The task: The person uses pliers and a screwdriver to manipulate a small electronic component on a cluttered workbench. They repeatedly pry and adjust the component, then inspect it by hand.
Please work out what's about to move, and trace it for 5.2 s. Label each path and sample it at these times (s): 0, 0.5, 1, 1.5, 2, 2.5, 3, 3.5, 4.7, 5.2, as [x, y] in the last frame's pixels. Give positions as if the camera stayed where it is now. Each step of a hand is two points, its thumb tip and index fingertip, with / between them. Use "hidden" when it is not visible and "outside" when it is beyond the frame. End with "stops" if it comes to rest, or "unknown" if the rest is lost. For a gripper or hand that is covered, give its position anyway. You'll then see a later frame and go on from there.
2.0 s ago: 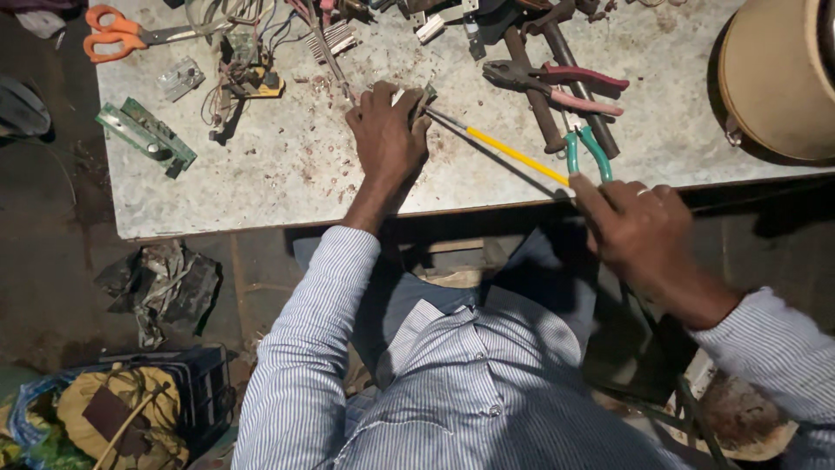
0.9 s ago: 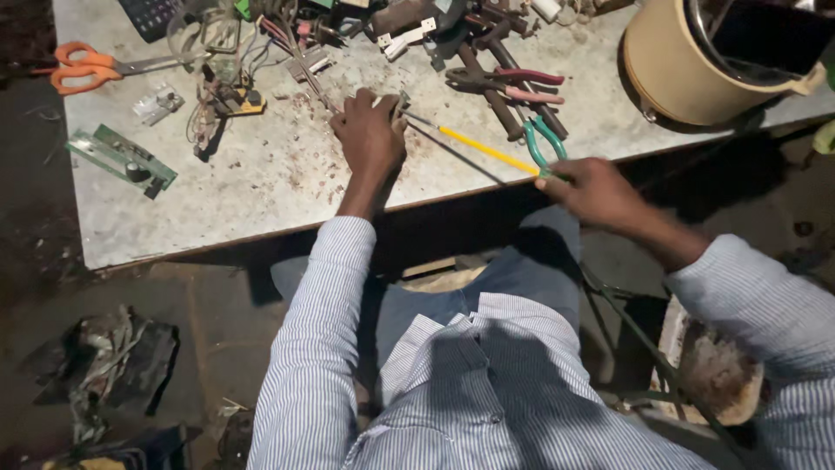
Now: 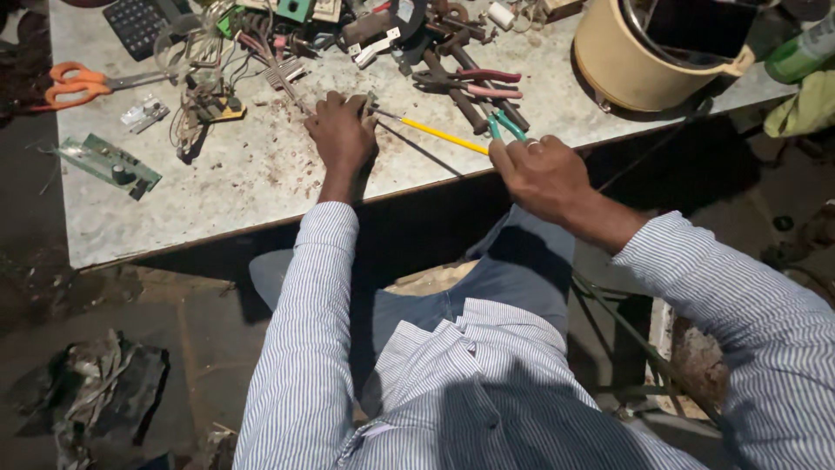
yellow screwdriver with green handle: [465, 144] [468, 147] [471, 142] [465, 149] [463, 143] [466, 145] [471, 154] [472, 151] [484, 144] [481, 132]
small green circuit board: [369, 106] [365, 109] [367, 115] [366, 123] [364, 124] [368, 121] [372, 120] [372, 118] [375, 123] [366, 122]
left hand: [375, 120]/[364, 100] [373, 123]/[362, 104] [372, 128]/[362, 112] [369, 134]/[359, 119] [368, 136]/[358, 120] [371, 135]/[363, 117] stops
right hand: [510, 167]/[505, 151] [501, 160]/[505, 153] [509, 143]/[515, 162] [510, 146]/[503, 144] [508, 152]/[505, 146] [518, 169]/[511, 149] [511, 169]/[516, 186] [522, 157]/[512, 166] [516, 166]/[513, 148] [520, 158]/[521, 150]

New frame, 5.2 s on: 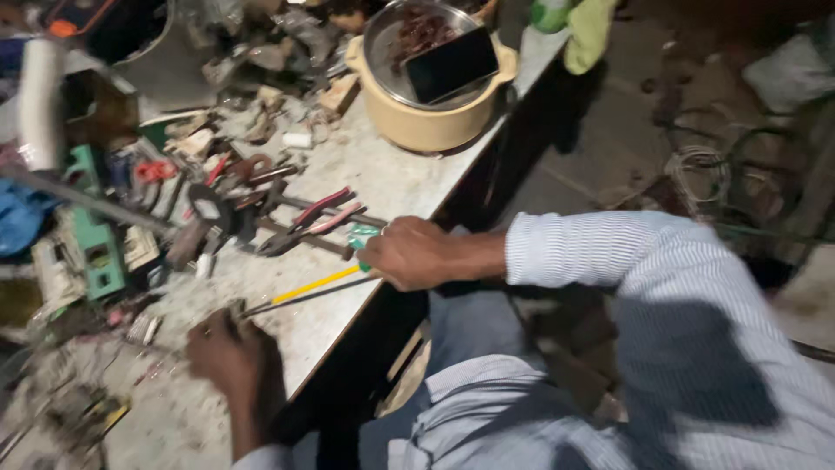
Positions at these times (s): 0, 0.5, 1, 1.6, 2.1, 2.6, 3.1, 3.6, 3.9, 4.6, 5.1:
yellow screwdriver with green handle: [333, 277] [330, 278] [322, 278] [306, 271] [308, 269] [312, 267] [319, 271] [312, 274] [299, 276] stops
small green circuit board: [237, 313] [225, 314] [222, 319] [220, 321] [221, 320] [221, 321] [216, 319] [223, 323] [220, 332] [209, 328] [206, 327]
left hand: [250, 318]/[231, 309] [231, 322]/[218, 314] [231, 324]/[212, 317] [228, 326]/[210, 319] [231, 329]/[208, 319] [230, 325]/[213, 319] [232, 324]/[198, 317] [229, 325]/[213, 318] [226, 334]/[212, 322] [218, 336]/[212, 331] [210, 330]/[203, 333]
right hand: [383, 273]/[380, 263] [364, 265]/[371, 261] [364, 274]/[369, 255] [343, 259]/[345, 249] [328, 270]/[326, 263] [316, 277]/[305, 269] [322, 283]/[311, 278] [324, 271]/[319, 272] [292, 287]/[287, 283] [285, 287]/[279, 282] [300, 278]/[287, 270]

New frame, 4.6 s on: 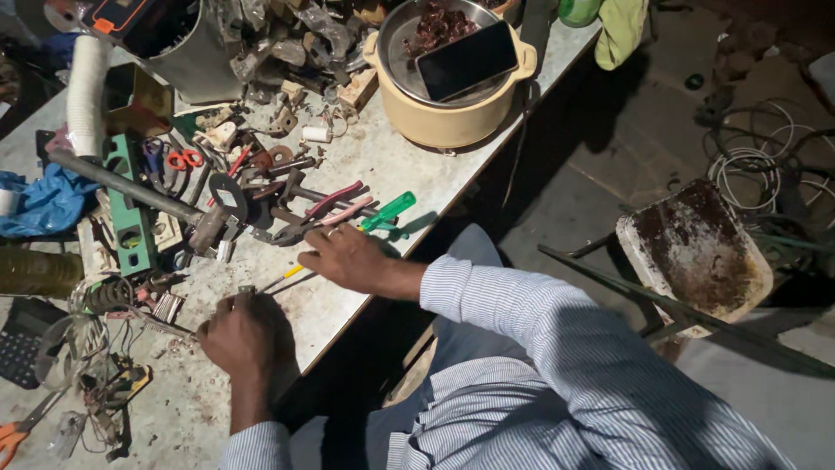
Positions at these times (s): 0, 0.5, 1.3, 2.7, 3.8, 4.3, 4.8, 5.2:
yellow screwdriver with green handle: [331, 248] [332, 251] [331, 176] [343, 301] [336, 311] stops
small green circuit board: [247, 292] [244, 292] [239, 291] [223, 302] [223, 307] stops
left hand: [254, 301]/[250, 295] [248, 295]/[241, 296] [257, 299]/[224, 291] [244, 308]/[210, 307] stops
right hand: [319, 262]/[313, 257] [334, 254]/[322, 245] [335, 225]/[334, 204] [386, 300]/[372, 291] [370, 312]/[354, 302] [372, 314]/[354, 304] [372, 316]/[354, 305] [388, 305]/[374, 300]

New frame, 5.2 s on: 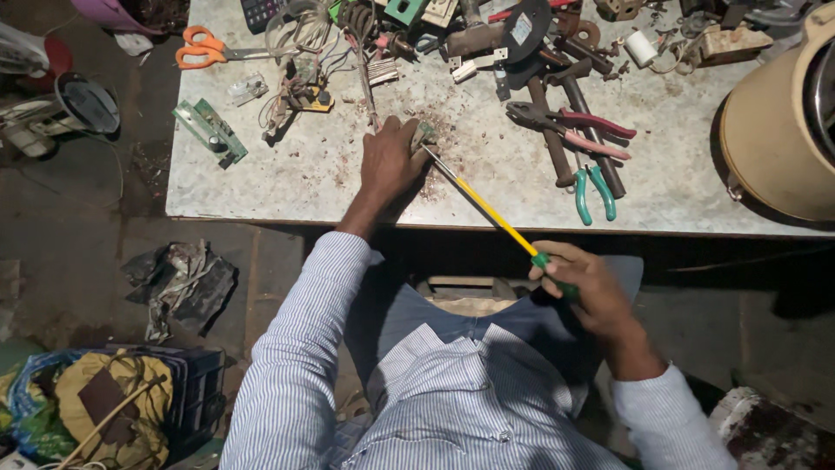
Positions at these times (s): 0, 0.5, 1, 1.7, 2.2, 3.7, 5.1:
yellow screwdriver with green handle: [506, 227] [500, 228] [503, 228] [506, 228] [512, 226] [538, 185] [558, 172]
left hand: [433, 151]/[418, 124] [417, 158]/[418, 126] [418, 159]/[417, 121] [423, 154]/[421, 127] [424, 155]/[423, 125] [438, 146]/[421, 118] [447, 145]/[429, 119]
right hand: [550, 266]/[536, 248] [540, 262]/[518, 261] [543, 261]/[542, 241] [532, 267]/[541, 253] [545, 262]/[544, 255] [563, 201]/[574, 201] [543, 175]/[555, 175]

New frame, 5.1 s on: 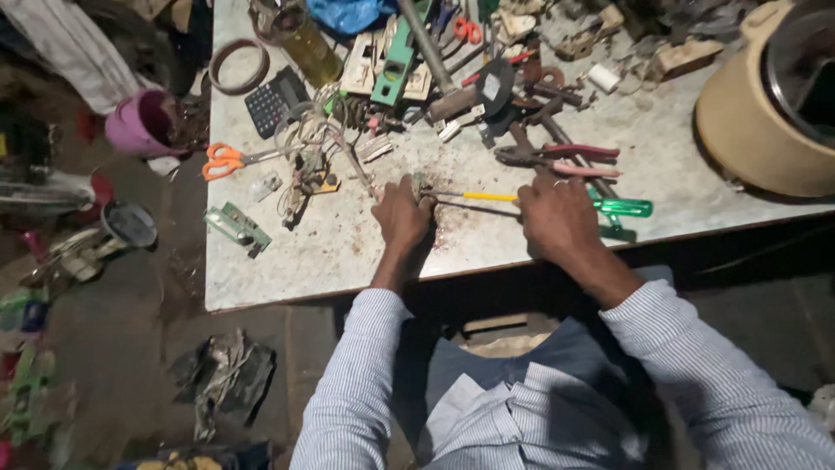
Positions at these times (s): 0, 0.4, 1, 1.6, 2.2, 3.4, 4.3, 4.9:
yellow screwdriver with green handle: [532, 200] [531, 199] [535, 195] [521, 214] [521, 206] [546, 153] [537, 154] [551, 157]
small green circuit board: [419, 185] [420, 182] [419, 178] [421, 193] [408, 196] [408, 191] [399, 190] [411, 196]
left hand: [431, 195]/[411, 176] [434, 195]/[409, 172] [432, 197]/[411, 177] [436, 202]/[419, 193] [423, 206]/[403, 188] [420, 205]/[408, 181] [410, 201]/[399, 180] [396, 202]/[401, 183]
right hand: [520, 205]/[531, 203] [519, 204]/[527, 200] [510, 199]/[515, 194] [521, 219]/[509, 191] [493, 212]/[481, 197] [480, 177]/[476, 160] [439, 181]/[442, 172] [405, 233]/[421, 193]

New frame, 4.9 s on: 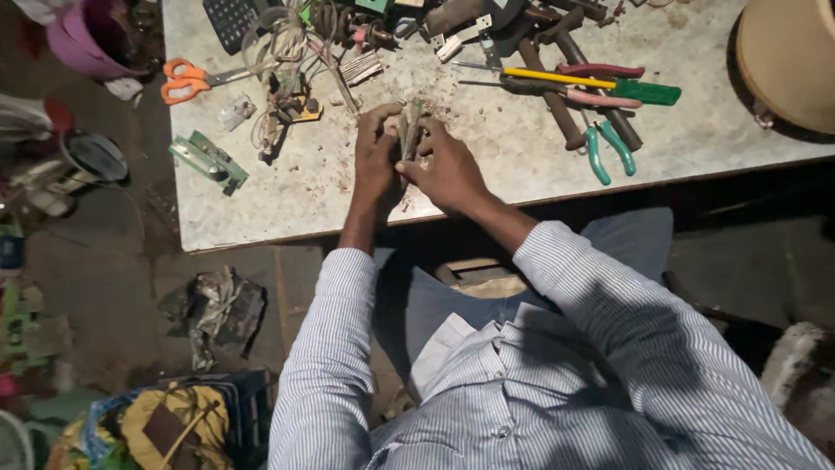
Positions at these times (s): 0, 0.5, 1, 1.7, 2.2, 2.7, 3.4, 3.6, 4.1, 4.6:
small green circuit board: [412, 128] [422, 121] [431, 118] [454, 124] stops
small white component housing with cable: [394, 128] [397, 130] [371, 118] [354, 122] [338, 90] [422, 167] [421, 173] [421, 172] [419, 170] [422, 155]
left hand: [394, 134]/[401, 111] [398, 134]/[390, 110] [358, 127]/[350, 102] [372, 128]/[355, 110] [371, 127]/[337, 94] [413, 185]/[401, 149] [391, 136]/[375, 107] [393, 137]/[378, 108] [391, 136]/[376, 108] [407, 170]/[394, 143]
right hand: [404, 171]/[423, 124] [413, 159]/[419, 138] [418, 158]/[430, 139] [380, 251]/[386, 178] [402, 220]/[422, 170] [440, 194]/[447, 156] [443, 187]/[445, 167] [442, 189]/[444, 173] [437, 191]/[434, 168] [449, 175]/[445, 143]

